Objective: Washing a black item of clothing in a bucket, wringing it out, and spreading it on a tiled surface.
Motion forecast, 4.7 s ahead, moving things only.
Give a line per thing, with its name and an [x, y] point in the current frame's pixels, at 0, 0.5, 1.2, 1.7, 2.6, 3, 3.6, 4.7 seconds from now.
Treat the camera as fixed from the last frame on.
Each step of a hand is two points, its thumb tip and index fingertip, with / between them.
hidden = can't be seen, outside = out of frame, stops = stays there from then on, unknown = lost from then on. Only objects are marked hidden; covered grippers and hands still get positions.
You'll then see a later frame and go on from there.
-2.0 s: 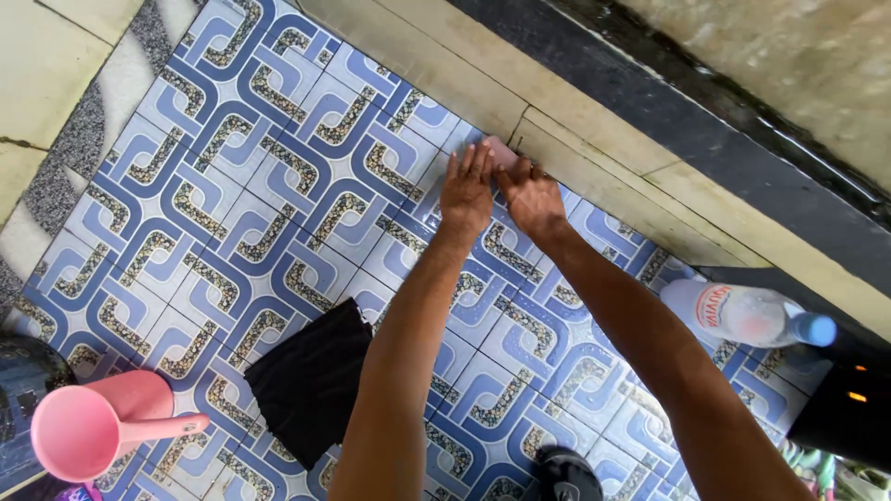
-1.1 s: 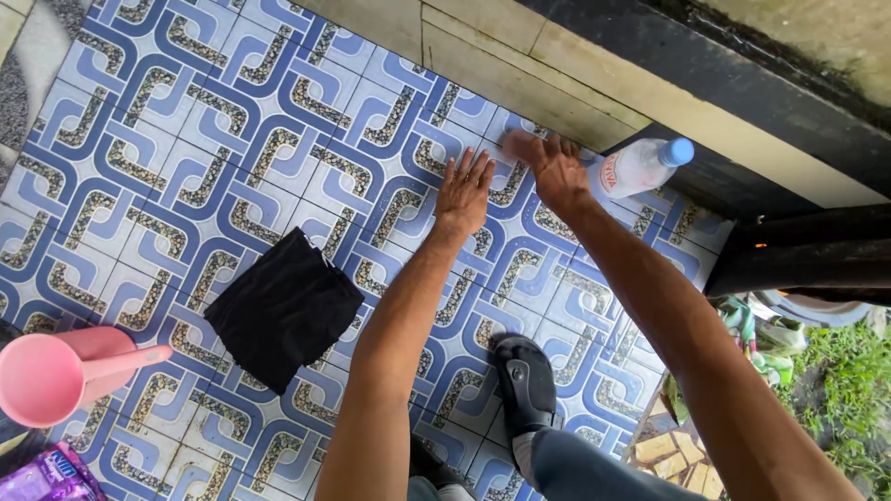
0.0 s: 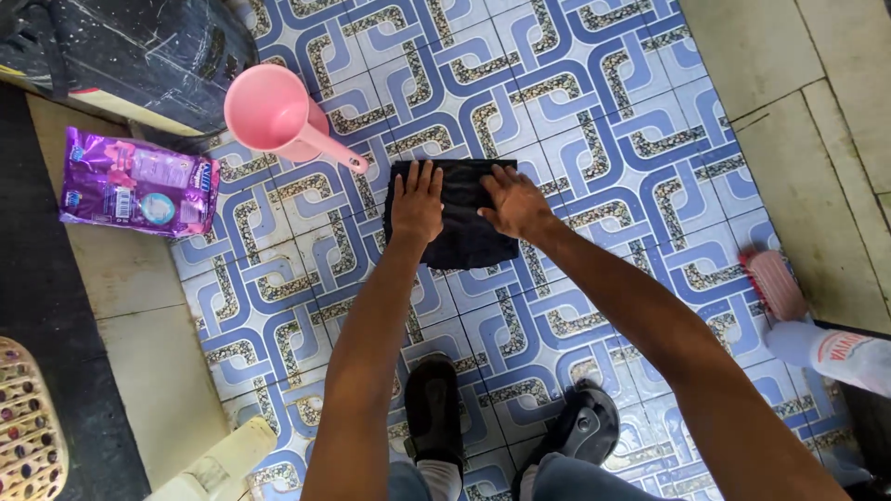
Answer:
black cloth garment: [454, 213] [463, 214] [454, 178] stops
pink plastic water dipper: [276, 114] [276, 114] [276, 114] [261, 37] outside outside outside outside
left hand: [440, 206]/[438, 167] [450, 218]/[446, 180] [278, 168]/[256, 115] [20, 25]/[12, 24] outside outside outside outside
right hand: [481, 213]/[485, 176] [469, 231]/[465, 190] [335, 156]/[362, 128] [285, 142]/[277, 129] outside outside outside outside

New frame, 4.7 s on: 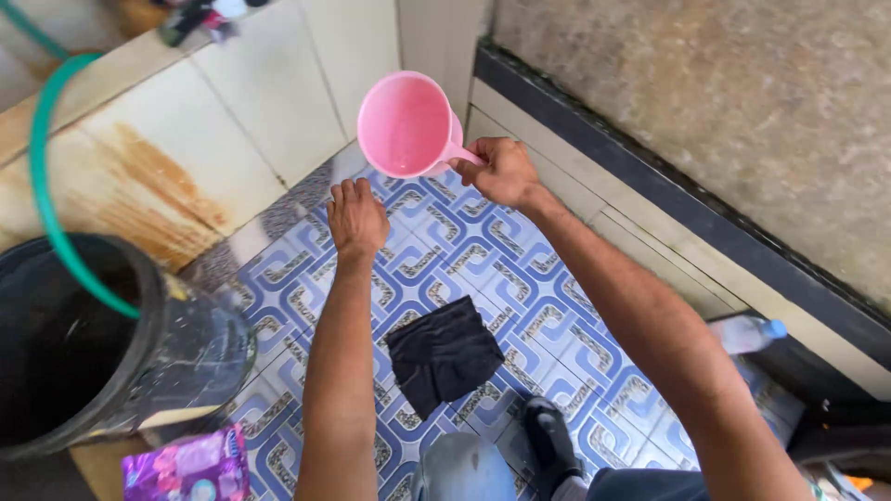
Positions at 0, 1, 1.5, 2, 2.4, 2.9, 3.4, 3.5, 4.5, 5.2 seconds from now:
pink plastic water dipper: [409, 127] [594, 220] [649, 257] [664, 287] [671, 301] [677, 308] [672, 266] [668, 263] [537, 249] [334, 376]
left hand: [379, 200]/[365, 189] [518, 283]/[513, 259] [553, 305]/[550, 278] [566, 299]/[561, 273] [570, 303]/[565, 276] [561, 303]/[554, 279] [546, 302]/[540, 281] [546, 302]/[539, 281] [498, 289]/[482, 269] [326, 397]/[296, 402]
right hand: [453, 163]/[463, 169] [618, 257]/[619, 246] [658, 290]/[664, 275] [671, 280]/[673, 270] [689, 283]/[693, 282] [688, 293]/[689, 281] [677, 295]/[676, 280] [676, 292]/[675, 280] [574, 274]/[585, 268] [388, 374]/[387, 374]

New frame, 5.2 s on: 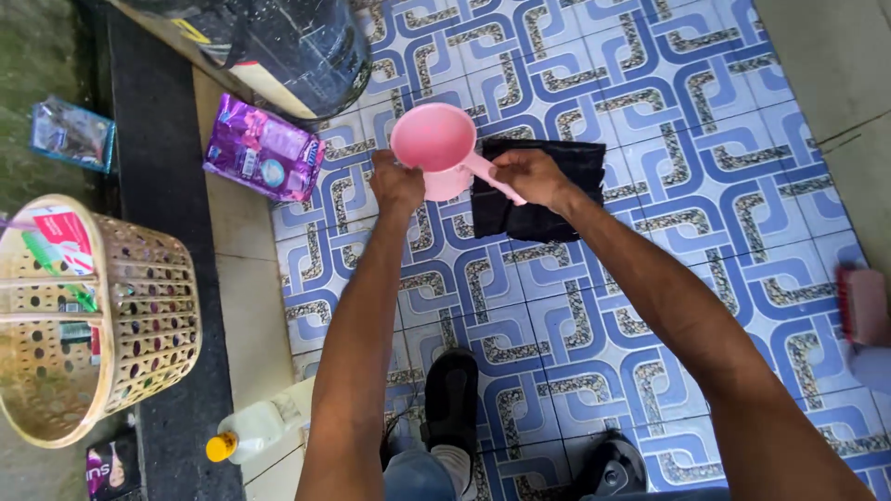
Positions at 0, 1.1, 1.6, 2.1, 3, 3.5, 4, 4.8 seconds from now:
black cloth garment: [537, 195] [550, 187] [571, 160] [632, 105] [587, 107] [553, 173] [568, 146] [696, 120]
pink plastic water dipper: [437, 147] [406, 170] stops
left hand: [422, 162]/[394, 152] [548, 180]/[549, 156] [574, 170]/[565, 146] [657, 66]/[651, 60] [599, 66]/[598, 82] [571, 85]/[559, 116] [584, 86]/[568, 108] [698, 118]/[698, 105]
right hand: [491, 170]/[489, 172] [586, 195]/[586, 177] [598, 138]/[592, 124] [658, 98]/[659, 88] [609, 84]/[579, 93] [576, 122]/[561, 143] [588, 98]/[563, 118] [750, 117]/[761, 79]

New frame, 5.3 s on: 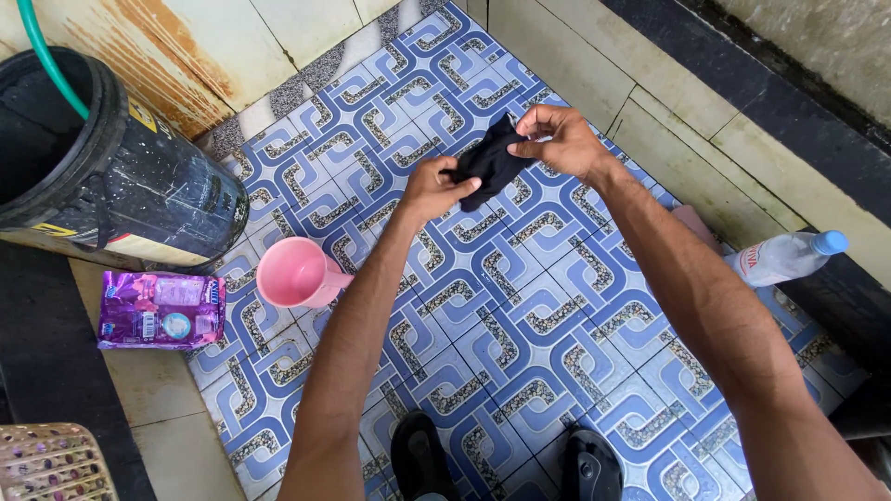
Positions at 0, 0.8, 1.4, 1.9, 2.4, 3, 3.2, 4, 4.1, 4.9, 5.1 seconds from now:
black cloth garment: [491, 161] [518, 159] [630, 184] [589, 249] [584, 248] [592, 215] [597, 188] [593, 227] [592, 248] [585, 236] [584, 193]
left hand: [478, 179]/[467, 173] [515, 135]/[505, 133] [561, 179]/[550, 179] [552, 218]/[549, 201] [574, 276]/[582, 238] [576, 234]/[584, 197] [581, 207]/[588, 170] [579, 252]/[583, 214] [578, 276]/[581, 238] [571, 258]/[575, 214] [570, 218]/[574, 174]
right hand: [511, 150]/[522, 140] [525, 132]/[527, 121] [671, 147]/[672, 154] [643, 222]/[659, 209] [594, 274]/[593, 244] [590, 230]/[595, 200] [595, 202]/[598, 171] [591, 245]/[590, 218] [590, 268]/[587, 239] [584, 259]/[581, 220] [581, 216]/[581, 177]

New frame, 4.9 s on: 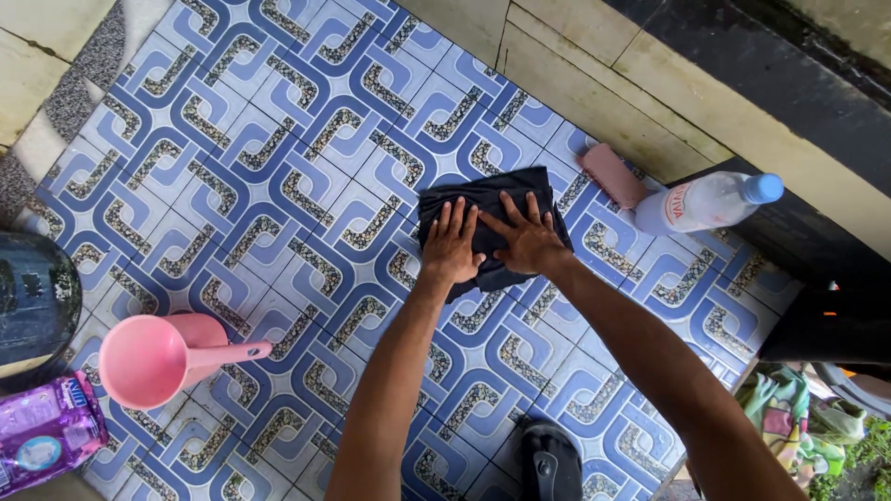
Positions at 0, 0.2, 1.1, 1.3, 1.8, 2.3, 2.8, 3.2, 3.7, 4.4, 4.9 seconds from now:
black cloth garment: [490, 228] [477, 174] [481, 199] [489, 245] [488, 275] [452, 163] [444, 143] [445, 204] [467, 295] [420, 158] [422, 137]
left hand: [482, 255]/[473, 203] [469, 207]/[460, 152] [476, 231]/[464, 179] [483, 277]/[471, 226] [486, 299]/[466, 254] [449, 193]/[433, 140] [443, 175]/[426, 126] [448, 235]/[423, 188] [473, 331]/[445, 285] [426, 193]/[398, 142] [426, 171]/[399, 119]
right hand: [495, 258]/[480, 213] [479, 206]/[467, 156] [487, 229]/[472, 181] [495, 275]/[481, 230] [494, 308]/[479, 259] [454, 191]/[442, 145] [447, 169]/[434, 123] [453, 233]/[433, 189] [478, 328]/[457, 288] [422, 179]/[408, 142] [421, 157]/[410, 120]

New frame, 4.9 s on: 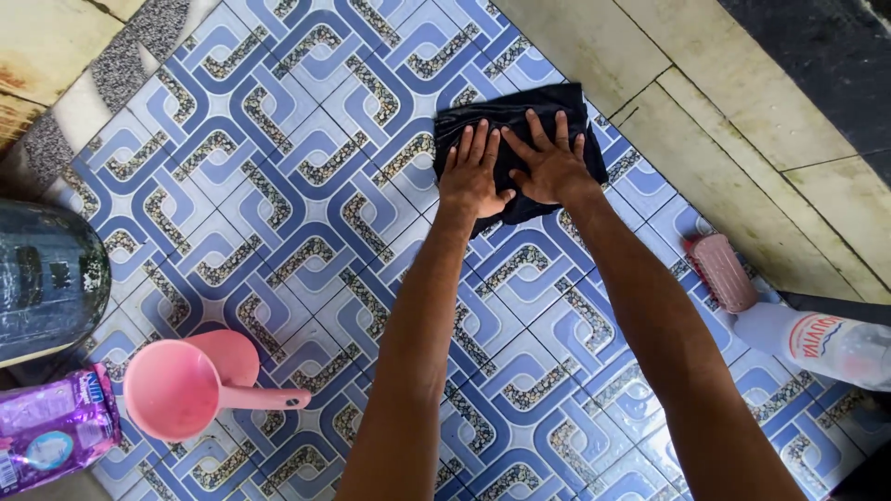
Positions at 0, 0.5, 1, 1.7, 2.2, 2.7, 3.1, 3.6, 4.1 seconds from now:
black cloth garment: [515, 153] [525, 260] [564, 352] [573, 188] [570, 173] [584, 307] [591, 364] [593, 221] [596, 184]
left hand: [510, 193]/[492, 126] [521, 304]/[502, 238] [551, 395]/[542, 328] [558, 236]/[553, 155] [558, 221]/[548, 144] [571, 355]/[563, 282] [571, 412]/[567, 340] [572, 275]/[574, 194] [577, 235]/[581, 153]
right hand: [510, 178]/[504, 130] [523, 291]/[514, 244] [563, 396]/[557, 344] [564, 219]/[566, 164] [562, 198]/[563, 148] [580, 344]/[577, 294] [588, 408]/[587, 355] [583, 251]/[590, 204] [588, 208]/[596, 160]

